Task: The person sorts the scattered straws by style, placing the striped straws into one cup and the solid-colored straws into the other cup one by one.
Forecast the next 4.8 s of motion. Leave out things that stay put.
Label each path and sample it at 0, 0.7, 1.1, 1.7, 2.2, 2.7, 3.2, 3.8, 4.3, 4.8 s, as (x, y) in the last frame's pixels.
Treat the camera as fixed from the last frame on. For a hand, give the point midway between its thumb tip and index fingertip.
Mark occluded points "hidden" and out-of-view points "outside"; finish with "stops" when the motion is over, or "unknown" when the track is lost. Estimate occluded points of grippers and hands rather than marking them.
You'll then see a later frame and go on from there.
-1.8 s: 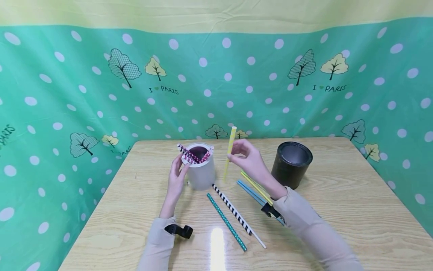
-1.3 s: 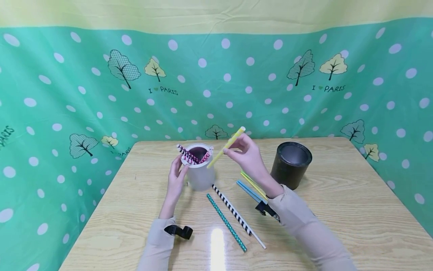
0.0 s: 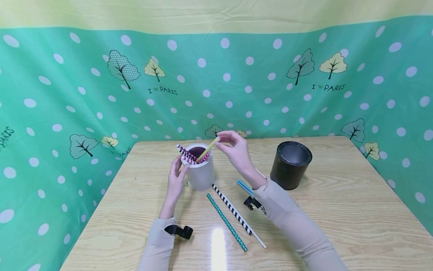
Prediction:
right hand: (214, 139) (219, 149) (218, 161) (214, 180) (213, 191) (214, 199) (214, 206) (214, 212) (213, 214) (214, 216)

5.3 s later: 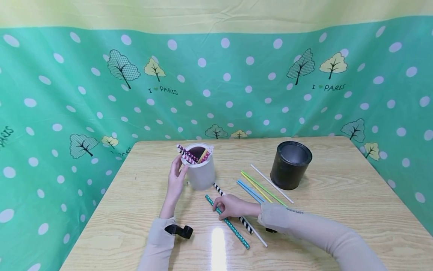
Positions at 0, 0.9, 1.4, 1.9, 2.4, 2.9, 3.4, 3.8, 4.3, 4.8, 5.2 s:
teal polka-dot straw: (227, 221) (227, 220) (228, 217) (227, 214) (224, 209) (221, 200) (220, 190) (220, 182) (220, 173) (221, 163) (222, 156)
right hand: (213, 217) (214, 213) (215, 210) (215, 205) (214, 200) (213, 190) (213, 181) (216, 172) (217, 166) (220, 159) (220, 152)

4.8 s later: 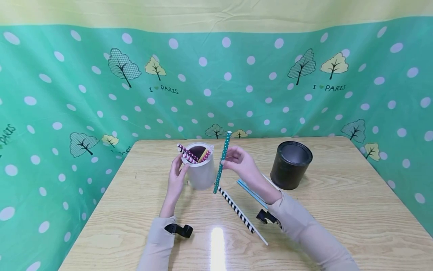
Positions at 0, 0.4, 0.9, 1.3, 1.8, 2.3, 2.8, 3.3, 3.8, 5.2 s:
teal polka-dot straw: (222, 163) (223, 156) (222, 145) (218, 137) (216, 133) (212, 136) (206, 150) hidden hidden hidden
right hand: (220, 158) (221, 151) (221, 141) (218, 133) (217, 129) (214, 128) (215, 130) (218, 139) (219, 153) (220, 191)

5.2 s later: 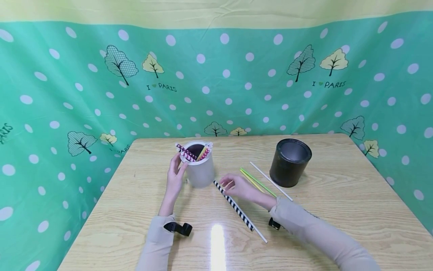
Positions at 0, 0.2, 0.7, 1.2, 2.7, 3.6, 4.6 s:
black-and-white striped straw: (233, 205) (233, 205) (233, 205) (233, 205) (231, 207) (229, 205) (226, 197)
right hand: (219, 190) (220, 192) (221, 197) (222, 198) (220, 207) (220, 201) (218, 192)

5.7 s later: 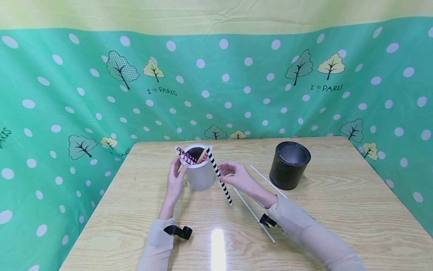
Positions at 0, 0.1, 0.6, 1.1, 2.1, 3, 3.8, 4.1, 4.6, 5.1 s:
black-and-white striped straw: (220, 177) (219, 174) (216, 159) (214, 147) (205, 140) (199, 154) stops
right hand: (215, 173) (215, 171) (213, 158) (211, 148) (203, 137) (218, 144) (251, 153) (270, 156) (294, 161) (301, 163)

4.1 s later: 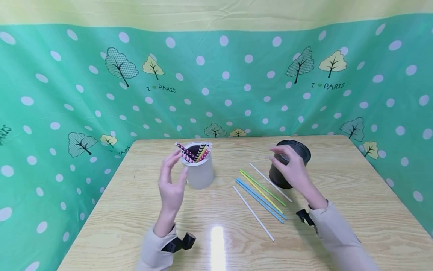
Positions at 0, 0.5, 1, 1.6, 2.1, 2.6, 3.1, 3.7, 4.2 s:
left hand: (180, 162) (219, 175) (242, 189) (249, 202) (249, 205) (249, 208) (251, 211) stops
right hand: (270, 155) (294, 160) (301, 162) (299, 163) stops

